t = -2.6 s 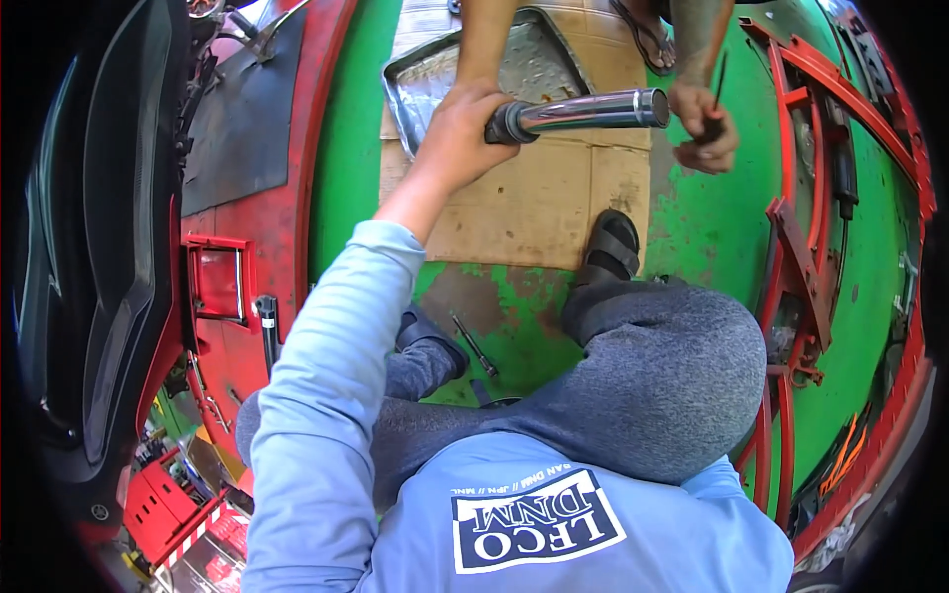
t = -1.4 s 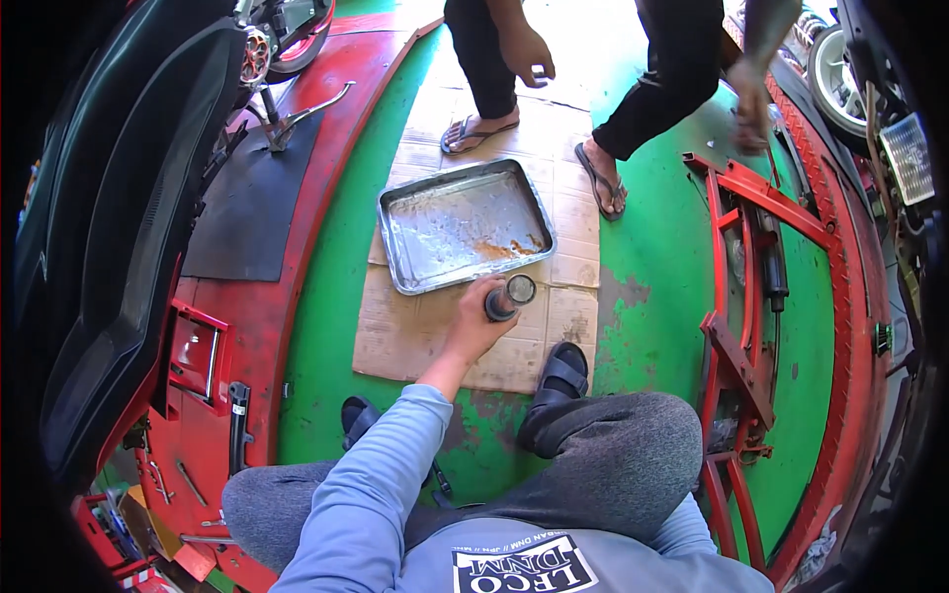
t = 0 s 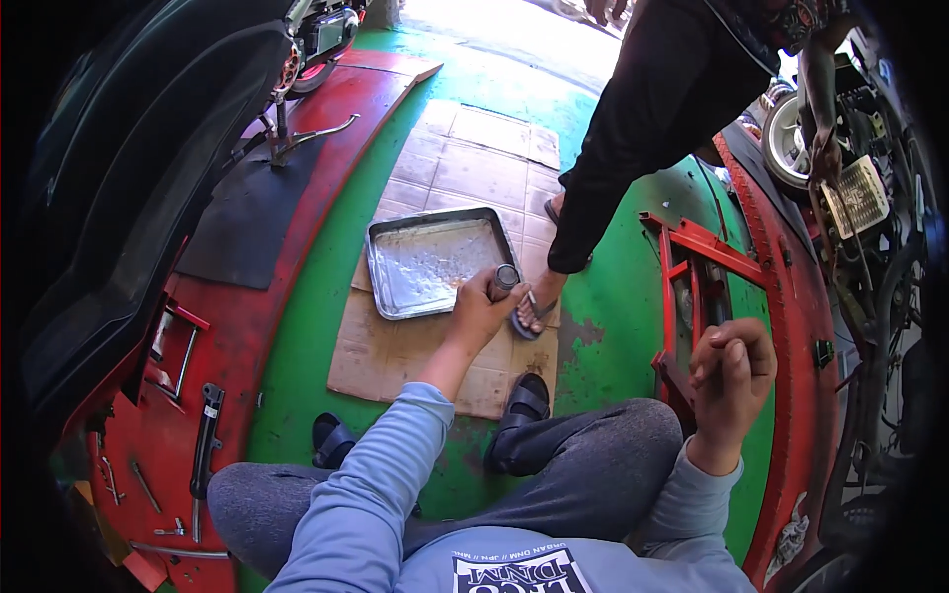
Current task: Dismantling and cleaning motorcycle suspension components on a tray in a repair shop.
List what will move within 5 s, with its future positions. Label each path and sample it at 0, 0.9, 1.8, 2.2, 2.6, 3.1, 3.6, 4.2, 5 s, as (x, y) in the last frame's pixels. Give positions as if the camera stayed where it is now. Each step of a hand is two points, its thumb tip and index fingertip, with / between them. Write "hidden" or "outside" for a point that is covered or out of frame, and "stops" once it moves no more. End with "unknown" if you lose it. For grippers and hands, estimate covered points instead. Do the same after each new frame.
red-handled screwdriver: hidden hidden hidden (787, 251) (761, 364) (608, 351) (606, 360) stops
left hand: (519, 289)/(507, 288) (509, 284)/(497, 272) (513, 295)/(502, 293) (520, 291)/(508, 288) (528, 290)/(511, 284) (523, 292)/(511, 289) (521, 293)/(503, 298) stops
right hand: (731, 339)/(716, 339) (603, 315)/(605, 310) (773, 255)/(778, 247) (796, 261)/(801, 247) (814, 324)/(784, 297) (603, 378)/(611, 333) (601, 383)/(609, 339) stops

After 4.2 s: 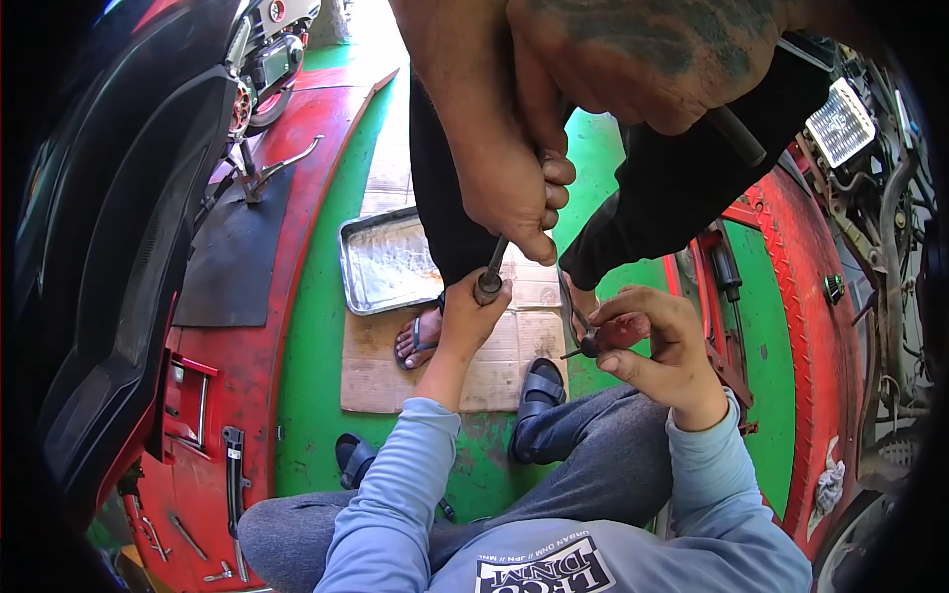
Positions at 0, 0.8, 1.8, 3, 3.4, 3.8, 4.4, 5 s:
red-handled screwdriver: (598, 342) (591, 347) (590, 305) (549, 310) (557, 311) (544, 309) (541, 299) hidden
right hand: (596, 370)/(600, 322) (591, 374)/(594, 327) (616, 321)/(626, 303) (582, 337)/(558, 315) (573, 341)/(545, 313) (566, 336)/(539, 303) (576, 323)/(524, 293) (562, 322)/(540, 302)

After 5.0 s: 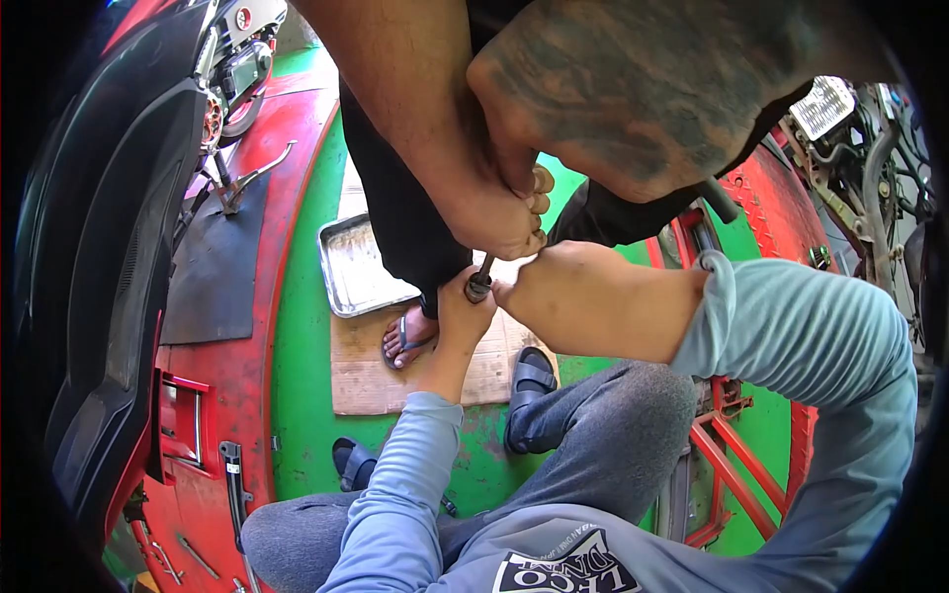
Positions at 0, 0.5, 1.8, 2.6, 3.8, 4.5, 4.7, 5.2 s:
red-handled screwdriver: hidden hidden (522, 325) (506, 299) hidden (477, 338) (500, 326) (534, 316)
left hand: (496, 282)/(486, 282) (508, 274)/(495, 276) (491, 286)/(478, 290) (487, 285)/(480, 289) (497, 266)/(489, 263) (491, 287)/(486, 293) stops
right hand: (543, 309)/(519, 290) (528, 307)/(526, 297) (529, 340)/(508, 302) (520, 335)/(497, 292) (510, 310)/(506, 298) (480, 308)/(465, 319) (493, 299)/(473, 311) (517, 300)/(496, 315)

